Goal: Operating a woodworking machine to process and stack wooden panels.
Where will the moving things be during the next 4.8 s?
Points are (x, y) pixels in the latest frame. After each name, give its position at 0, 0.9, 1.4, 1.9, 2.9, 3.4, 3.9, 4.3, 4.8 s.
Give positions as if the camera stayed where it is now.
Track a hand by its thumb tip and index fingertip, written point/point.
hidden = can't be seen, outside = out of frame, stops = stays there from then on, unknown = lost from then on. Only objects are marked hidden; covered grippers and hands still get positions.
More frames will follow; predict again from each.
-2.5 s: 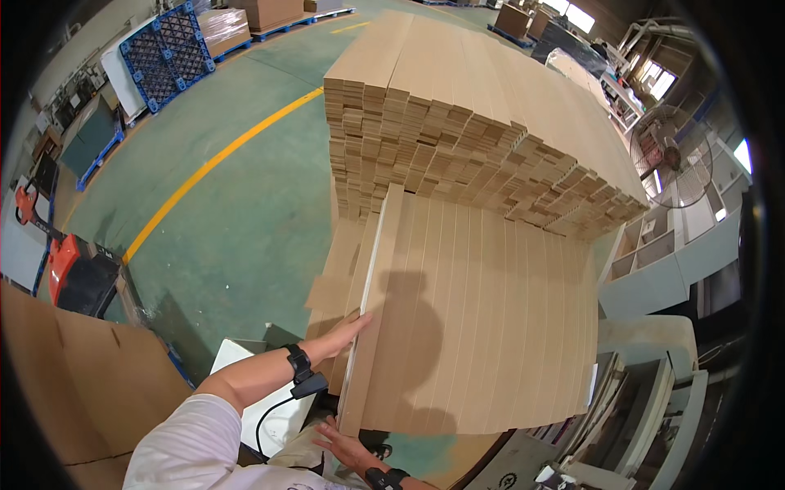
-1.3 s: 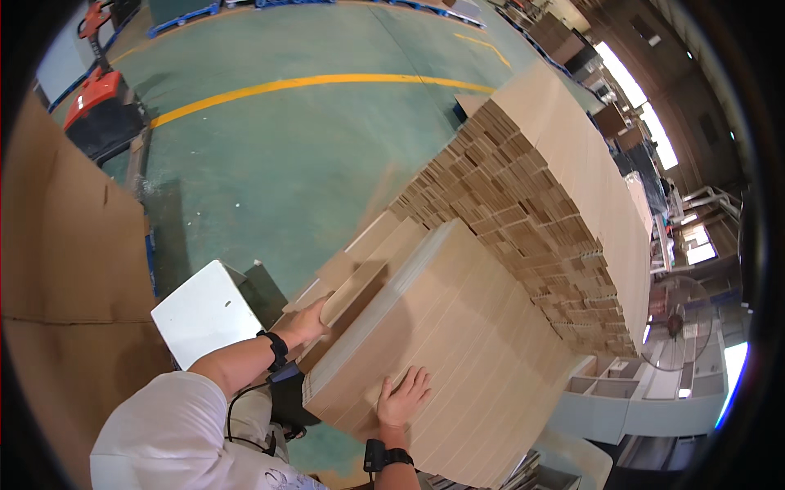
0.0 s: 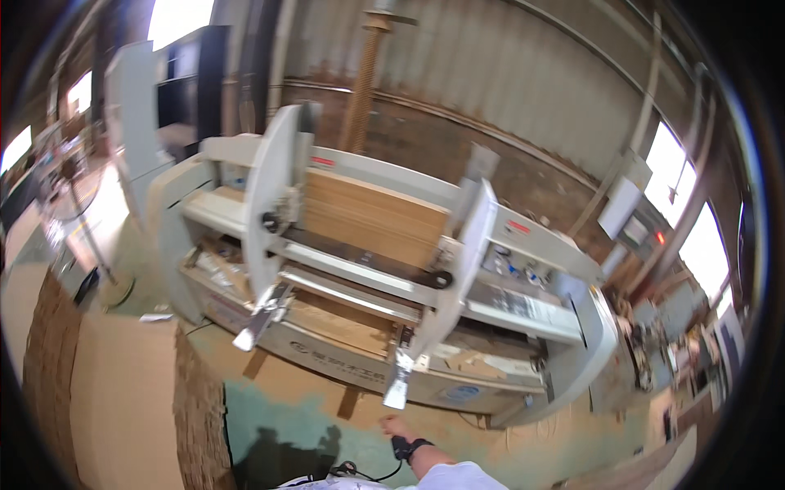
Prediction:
clear plastic wrap: hidden (623, 464) (623, 464) (623, 464) outside outside hidden hidden hidden
left hand: outside (453, 385)/(454, 387) (526, 390)/(523, 393) (615, 391)/(612, 395) (625, 379)/(621, 379) (636, 394)/(633, 395) (635, 402)/(632, 400) (655, 412)/(651, 412) (660, 389)/(656, 390)
right hand: (378, 420)/(380, 422) (479, 483)/(474, 485) (541, 476)/(537, 477) (600, 453)/(595, 457) (604, 475)/(597, 488) (588, 488)/outside outside unknown

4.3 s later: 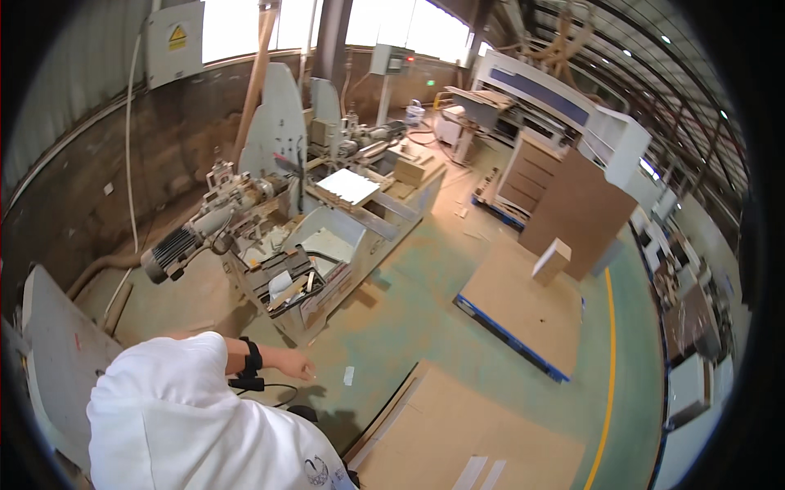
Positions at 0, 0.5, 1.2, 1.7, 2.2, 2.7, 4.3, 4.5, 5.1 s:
left hand: (310, 382)/(311, 373) (323, 289)/(318, 294) (396, 186)/(402, 189) (417, 175)/(421, 178) (395, 150)/(400, 150) (414, 174)/(416, 173) (424, 175)/(425, 175) stops
right hand: outside (493, 390)/(490, 391) (489, 244)/(485, 245) (488, 175)/(484, 175) (451, 105)/(449, 106) (402, 72)/(401, 73) stops

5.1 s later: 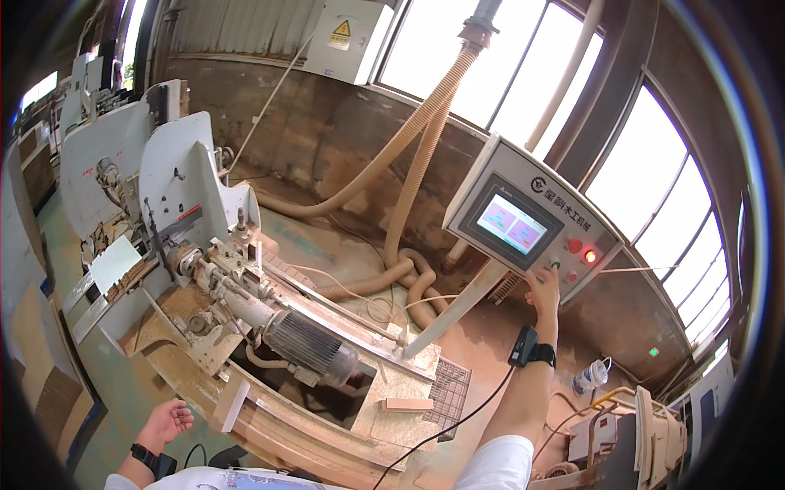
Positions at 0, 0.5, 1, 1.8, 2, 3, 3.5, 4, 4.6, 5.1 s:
left hand: (174, 400)/(181, 407) (148, 416)/(156, 423) (158, 394)/(166, 400) (157, 405)/(165, 411) (160, 401)/(168, 408) (150, 423)/(158, 430) (154, 416)/(162, 424) (163, 425)/(171, 432) (174, 431)/(183, 438) (180, 426)/(188, 432)
right hand: (528, 274)/(536, 274) (543, 283)/(547, 288) (539, 282)/(547, 283) (534, 266)/(542, 266) (531, 265)/(535, 265) (538, 252)/(535, 251) (563, 262)/(578, 261) (570, 245)/(579, 244) (569, 242)/(582, 243) (502, 260)/(524, 250)

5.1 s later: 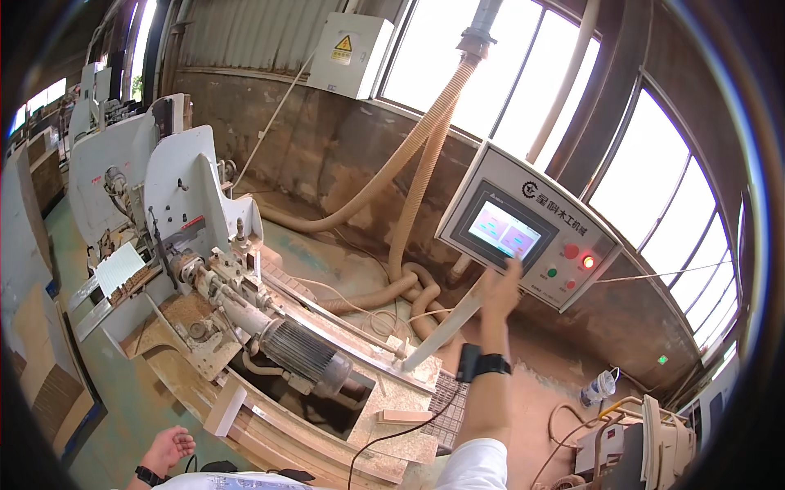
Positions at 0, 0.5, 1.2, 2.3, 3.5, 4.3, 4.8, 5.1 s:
right hand: (500, 269)/(523, 259) (472, 265)/(493, 245) (529, 286)/(548, 280) (531, 296)/(549, 284) (517, 291)/(532, 283) (531, 289)/(543, 281) (552, 296)/(569, 289) (550, 298)/(565, 289)

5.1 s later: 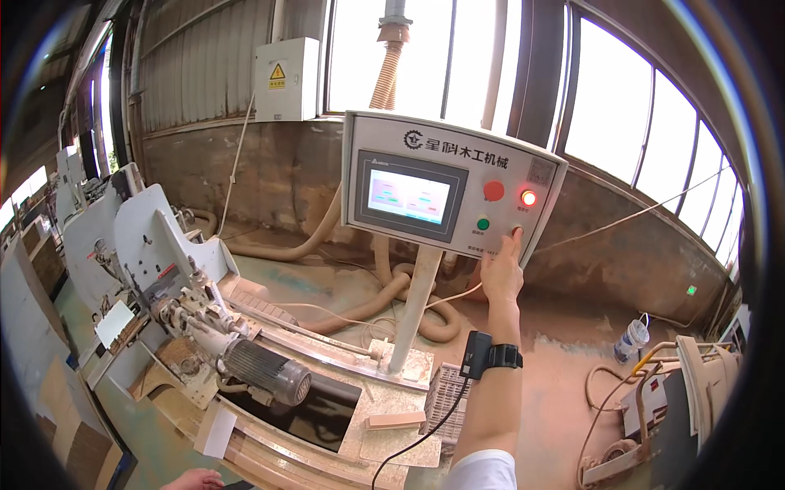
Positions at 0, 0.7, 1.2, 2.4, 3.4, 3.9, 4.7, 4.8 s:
left hand: (211, 474)/(216, 477) outside outside outside outside outside outside outside
right hand: (491, 255)/(508, 240) (473, 249)/(486, 226) (473, 251)/(482, 231) (488, 188)/(507, 178) (477, 250)/(493, 225) (475, 253)/(490, 229) (448, 276)/(456, 268) (432, 293)/(438, 288)

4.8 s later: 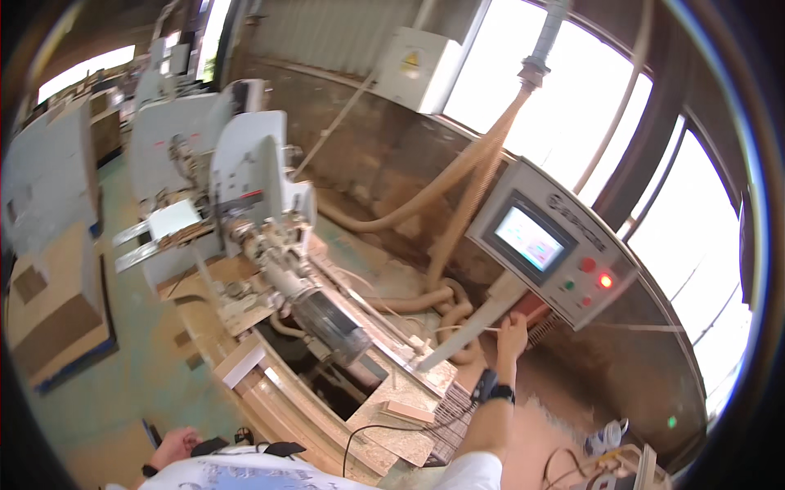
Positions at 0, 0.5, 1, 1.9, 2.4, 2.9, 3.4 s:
left hand: (191, 429)/(193, 432) (198, 430)/(204, 437) (154, 420)/(164, 427) (104, 337)/(107, 341) (142, 252)/(143, 255) (144, 327)/(142, 329) (228, 168)/(240, 151)
right hand: (510, 323)/(515, 320) (307, 433)/(309, 436) (259, 320)/(259, 326) (209, 288)/(200, 287) (203, 290)/(199, 293) (260, 376)/(252, 366) (572, 384)/(565, 381)

